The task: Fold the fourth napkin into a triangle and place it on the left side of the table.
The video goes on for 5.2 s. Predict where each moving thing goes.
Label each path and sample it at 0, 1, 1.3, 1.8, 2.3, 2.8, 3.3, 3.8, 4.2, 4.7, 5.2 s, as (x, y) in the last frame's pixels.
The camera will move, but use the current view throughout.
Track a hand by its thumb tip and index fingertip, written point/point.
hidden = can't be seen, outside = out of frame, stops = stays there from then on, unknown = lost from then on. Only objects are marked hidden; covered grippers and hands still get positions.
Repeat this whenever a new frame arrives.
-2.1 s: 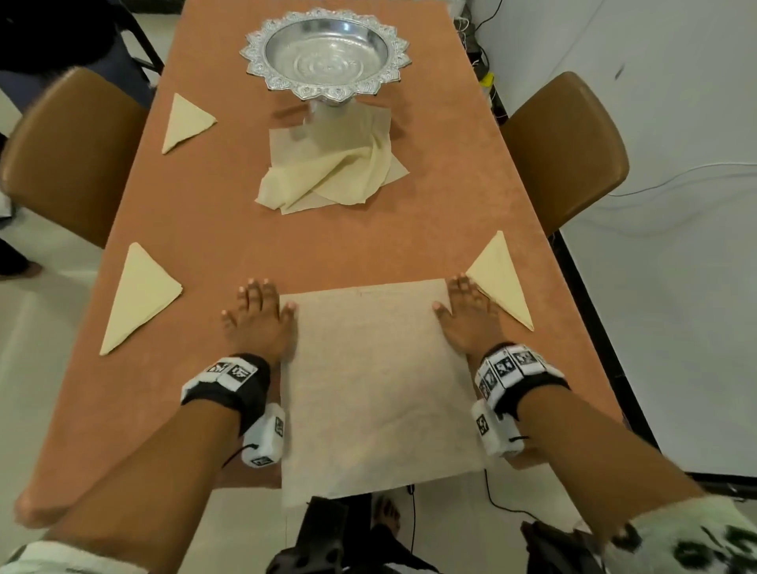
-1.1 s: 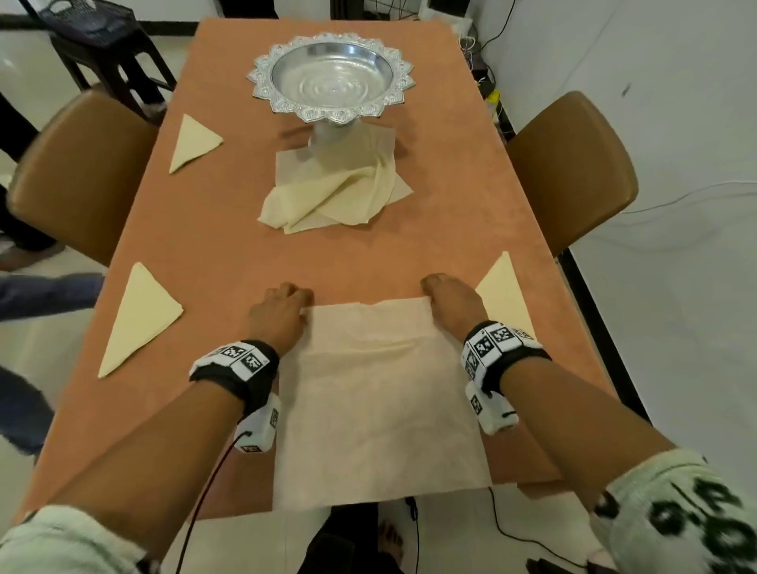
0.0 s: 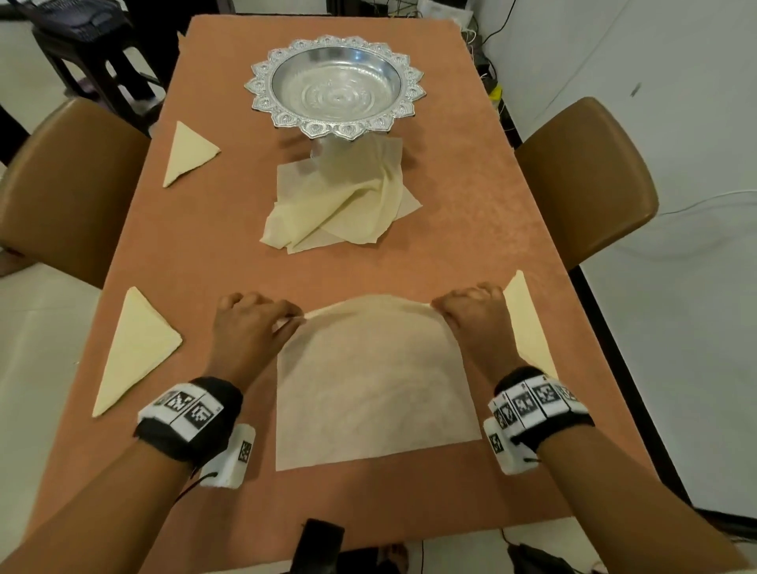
pale yellow napkin: (374, 379) (385, 430) (383, 425) (384, 415) (384, 411) (390, 433) (409, 526) (403, 519) stops
left hand: (301, 316)/(296, 318) (297, 474)/(288, 465) (298, 455)/(283, 457) (301, 450)/(284, 447) (311, 437)/(312, 433) (287, 469)/(299, 455) outside/(319, 535) (369, 476)/(350, 422) (364, 457)/(341, 406) (369, 463)/(352, 409) (355, 461)/(350, 413)
right hand: (441, 307)/(436, 308) (475, 442)/(470, 428) (483, 426)/(467, 422) (473, 410)/(471, 411) (472, 403)/(467, 400) (482, 439)/(468, 434) (487, 538)/(484, 481) (404, 480)/(421, 431) (434, 450)/(448, 395) (411, 460)/(423, 406) (474, 428)/(492, 387)

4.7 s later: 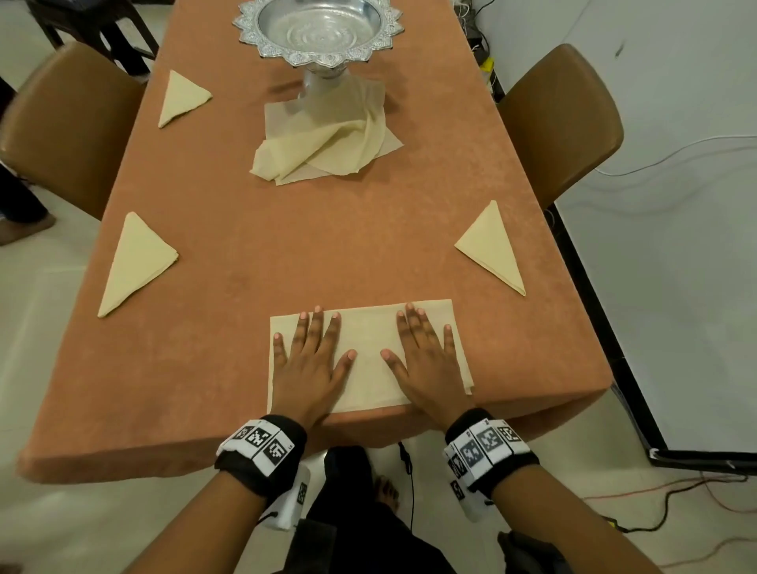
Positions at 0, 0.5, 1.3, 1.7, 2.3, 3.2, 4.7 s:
left hand: (348, 350)/(334, 310) (336, 352)/(333, 315) (343, 345)/(337, 315) (294, 419)/(292, 401) (283, 411)/(280, 411) (430, 426)/(417, 411) (294, 411)/(292, 395)
right hand: (386, 347)/(399, 309) (445, 326)/(464, 296) (479, 333)/(473, 321) (472, 386)/(470, 381) (475, 387)/(472, 387) (486, 415)/(485, 411) (467, 385)/(462, 375)

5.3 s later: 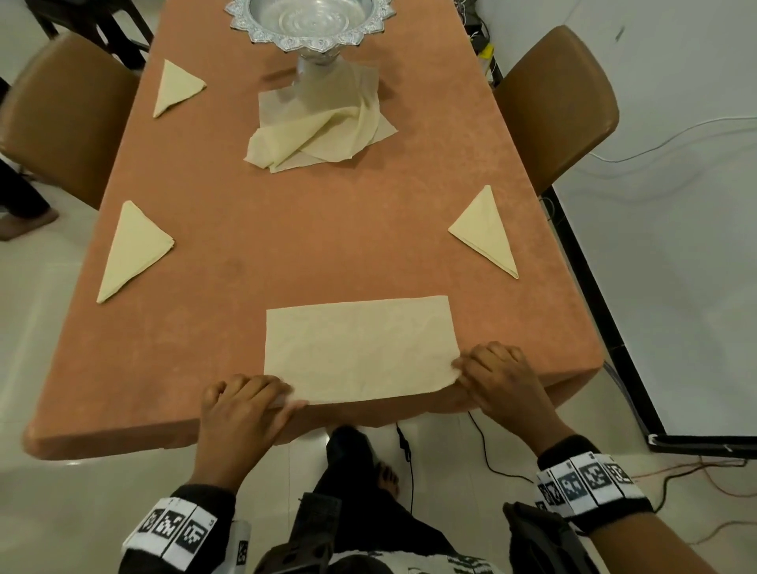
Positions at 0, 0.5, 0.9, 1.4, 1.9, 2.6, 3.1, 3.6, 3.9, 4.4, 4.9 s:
pale yellow napkin: (361, 350) (364, 341) (364, 341) (364, 341) (364, 341) (364, 341) (356, 317) (349, 234) (363, 190) (359, 199) (359, 232)
left hand: (295, 395)/(284, 396) (333, 337)/(325, 305) (333, 336)/(323, 304) (363, 336)/(350, 301) (353, 332)/(341, 298) (423, 289)/(431, 272) (407, 263)/(406, 256) (361, 178)/(360, 177) (336, 148)/(337, 150) (328, 207)/(332, 214) (320, 301)/(324, 290)
right hand: (469, 376)/(460, 364) (426, 322)/(444, 290) (394, 337)/(406, 300) (415, 332)/(427, 297) (414, 332)/(427, 298) (466, 339)/(467, 328) (437, 320)/(444, 311) (411, 197)/(411, 191) (396, 154)/(391, 156) (398, 216)/(393, 220) (408, 273)/(401, 279)

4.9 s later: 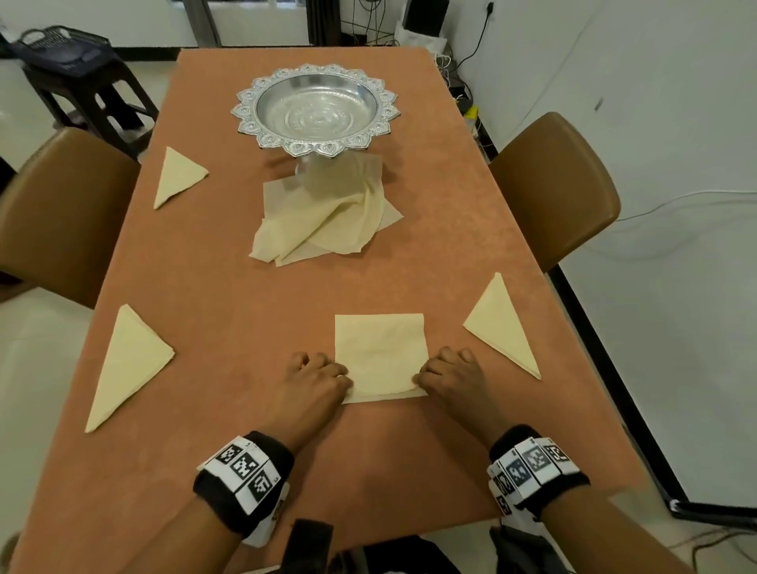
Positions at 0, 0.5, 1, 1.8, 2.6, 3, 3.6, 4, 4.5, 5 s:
pale yellow napkin: (381, 356) (384, 359) (386, 388) (412, 505) (409, 483) (410, 484) (412, 488) (408, 489) (411, 494) (414, 487)
left hand: (333, 413)/(339, 403) (329, 418)/(326, 410) (325, 413)/(321, 416) (361, 484)/(365, 447) (364, 542)/(350, 523) (379, 547)/(366, 512) (373, 514)/(372, 496) (373, 532)/(371, 511) (385, 526)/(375, 486) (386, 485)/(368, 422)
right hand: (427, 380)/(420, 384) (445, 392)/(442, 393) (443, 408)/(446, 406) (466, 499)/(446, 471) (460, 510)/(454, 493) (461, 502)/(457, 499) (460, 495)/(452, 477) (455, 498)/(452, 495) (452, 526)/(454, 513) (454, 525)/(454, 513)

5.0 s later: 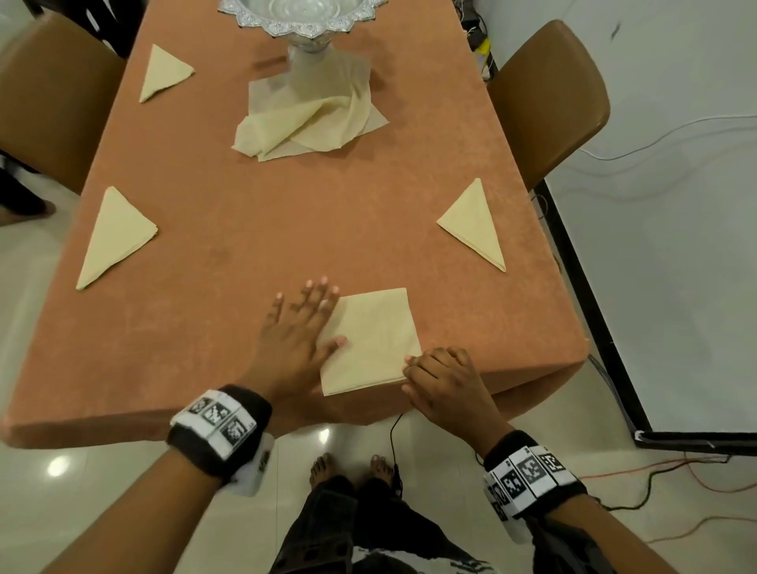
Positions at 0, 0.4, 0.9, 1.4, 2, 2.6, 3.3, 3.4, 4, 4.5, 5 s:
pale yellow napkin: (369, 340) (363, 342) (350, 341) (350, 341) (350, 341) (350, 341) (370, 343) (372, 338) (350, 327) (353, 318) (344, 301)
left hand: (344, 336)/(334, 290) (349, 365)/(330, 304) (340, 377)/(321, 298) (337, 380)/(320, 301) (370, 325)/(356, 291) (312, 314)/(297, 285) (327, 311)/(327, 298) (324, 309)/(325, 307) (296, 332)/(289, 333) (302, 358)/(308, 349) (291, 328)/(296, 314)
right hand: (407, 381)/(408, 375) (382, 348)/(377, 337) (357, 318)/(367, 284) (346, 319)/(358, 280) (394, 323)/(403, 286) (394, 319)/(404, 285) (396, 295)/(394, 292) (398, 288)/(395, 286) (363, 389)/(357, 362) (364, 365)/(361, 364) (351, 279)/(354, 274)

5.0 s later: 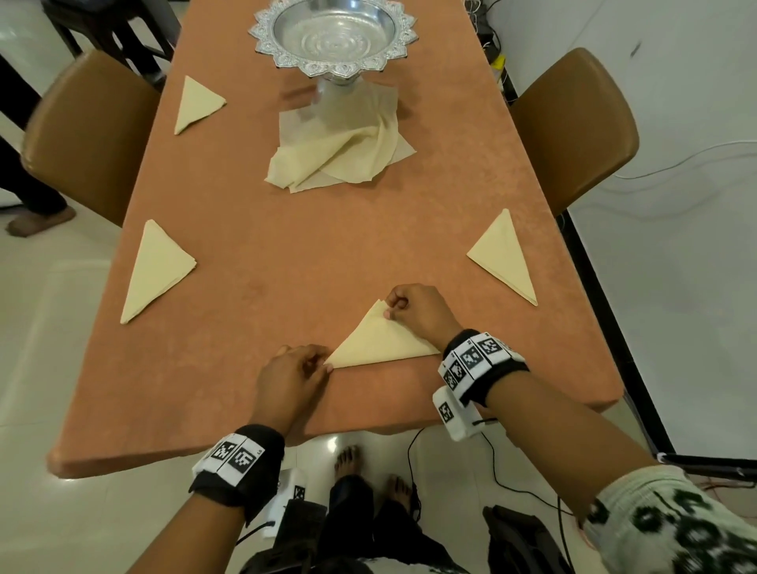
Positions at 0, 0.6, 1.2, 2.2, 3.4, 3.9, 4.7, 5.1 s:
pale yellow napkin: (381, 338) (377, 339) (381, 341) (391, 384) (391, 378) (398, 380) (495, 278) (567, 189)
left hand: (328, 365)/(332, 350) (327, 365)/(330, 363) (329, 369)/(328, 367) (336, 419)/(335, 418) (363, 409)/(353, 369) (365, 388)/(357, 384) (471, 289)/(473, 287) (547, 203)/(549, 206)
right hand: (385, 313)/(387, 308) (382, 312)/(388, 303) (394, 364)/(396, 321) (453, 387)/(446, 385) (421, 383)/(422, 340) (440, 383)/(444, 374) (542, 274)/(552, 257) (608, 179)/(601, 165)

